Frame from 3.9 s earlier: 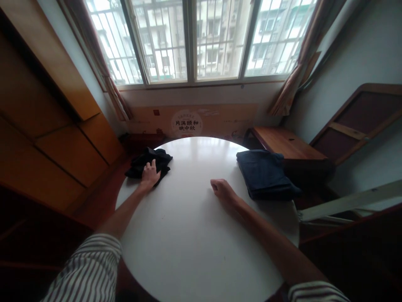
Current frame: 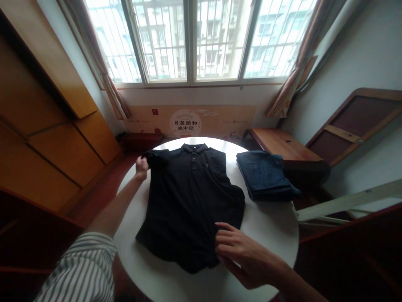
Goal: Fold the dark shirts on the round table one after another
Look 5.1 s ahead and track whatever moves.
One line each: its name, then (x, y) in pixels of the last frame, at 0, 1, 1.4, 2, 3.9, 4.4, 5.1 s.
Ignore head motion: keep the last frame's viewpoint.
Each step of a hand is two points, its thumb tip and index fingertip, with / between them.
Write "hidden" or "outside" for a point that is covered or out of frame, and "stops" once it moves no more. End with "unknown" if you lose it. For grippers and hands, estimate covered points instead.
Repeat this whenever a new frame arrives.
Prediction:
black polo shirt: (190, 201) (191, 200) (190, 195) (190, 196) (191, 205) (191, 203) (192, 193)
left hand: (148, 158)/(151, 158) (181, 161)/(173, 156) (180, 160)/(175, 156) (164, 257)/(172, 247) (146, 238)/(143, 243) (188, 163)/(183, 157) (187, 155)/(183, 151)
right hand: (220, 259)/(222, 267) (230, 152)/(231, 150) (196, 248)/(201, 231) (214, 261)/(205, 239) unknown

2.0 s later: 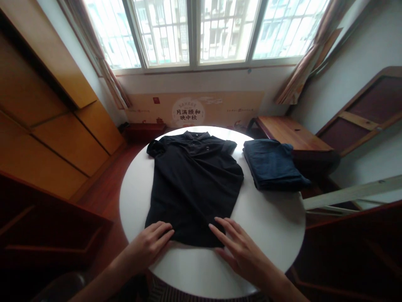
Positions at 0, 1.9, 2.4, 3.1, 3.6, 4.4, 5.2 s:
black polo shirt: (195, 186) (195, 195) (195, 193) (195, 183) (195, 184) (194, 187) (199, 188)
left hand: (170, 243)/(178, 234) (152, 226)/(149, 230) (191, 153)/(186, 147) (191, 145)/(186, 141) (187, 170)/(191, 169) unknown

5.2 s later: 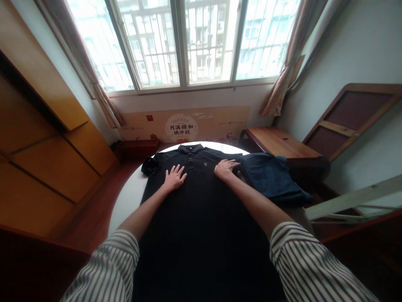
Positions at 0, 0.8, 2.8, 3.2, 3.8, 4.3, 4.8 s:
left hand: (186, 174)/(184, 167) (176, 160)/(172, 156) (145, 171)/(144, 172) (149, 164)/(146, 163) (174, 175)/(173, 169) (176, 172)/(173, 165) (176, 172)/(172, 165)
right hand: (217, 168)/(225, 161) (196, 163)/(199, 157) outside (167, 278)/(163, 252) outside/(152, 285) (195, 172)/(193, 174) (223, 154)/(230, 153)

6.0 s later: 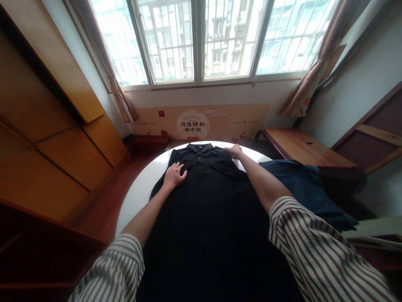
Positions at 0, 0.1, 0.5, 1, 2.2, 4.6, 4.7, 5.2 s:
black polo shirt: (207, 210) (206, 210) (206, 211) (204, 210) (207, 220) (211, 231) (211, 232) (207, 220)
left hand: (186, 172)/(183, 165) (186, 172)/(183, 165) (186, 172)/(183, 165) (186, 172)/(183, 164) outside/(166, 292) outside outside (171, 161)/(169, 162)
right hand: (224, 150)/(229, 151) (226, 150)/(228, 150) (224, 148)/(226, 145) (211, 152)/(218, 148) outside outside outside (232, 159)/(235, 158)

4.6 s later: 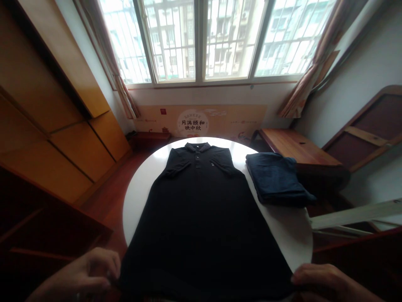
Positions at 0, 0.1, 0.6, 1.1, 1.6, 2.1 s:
black polo shirt: (201, 206) (201, 206) (201, 204) (201, 202) (201, 198) (199, 197)
left hand: (110, 283)/(114, 280) (122, 259)/(122, 263) (171, 153)/(169, 153) (172, 148)/(171, 146) (174, 150)/(174, 147) (183, 155)/(184, 154)
right hand: (308, 294)/(294, 278) (297, 281)/(284, 266) (224, 152)/(227, 151) (228, 147)/(230, 146) (216, 154)/(217, 150) (205, 223)/(199, 211)

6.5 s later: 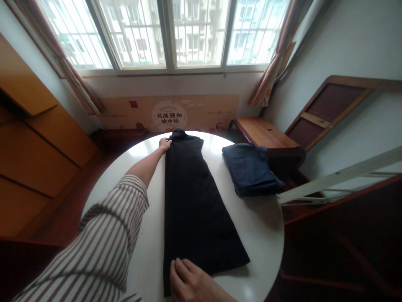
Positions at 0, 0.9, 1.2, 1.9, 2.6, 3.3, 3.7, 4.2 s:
black polo shirt: (195, 197) (191, 197) (191, 197) (191, 197) (191, 197) (191, 199) (191, 203) (190, 209)
left hand: (172, 141)/(170, 140) (187, 159)/(187, 153) (194, 152)/(195, 148) (194, 152)/(196, 147) (195, 152)/(196, 147) outside/(170, 259) (153, 284)/(171, 274) (142, 300)/outside
right hand: (169, 289)/(171, 275) (168, 288)/(169, 274) (187, 178)/(190, 174) (191, 206)/(190, 195) outside/(152, 267) (244, 267)/(224, 257) (247, 260)/(226, 257) (255, 289)/(233, 286)

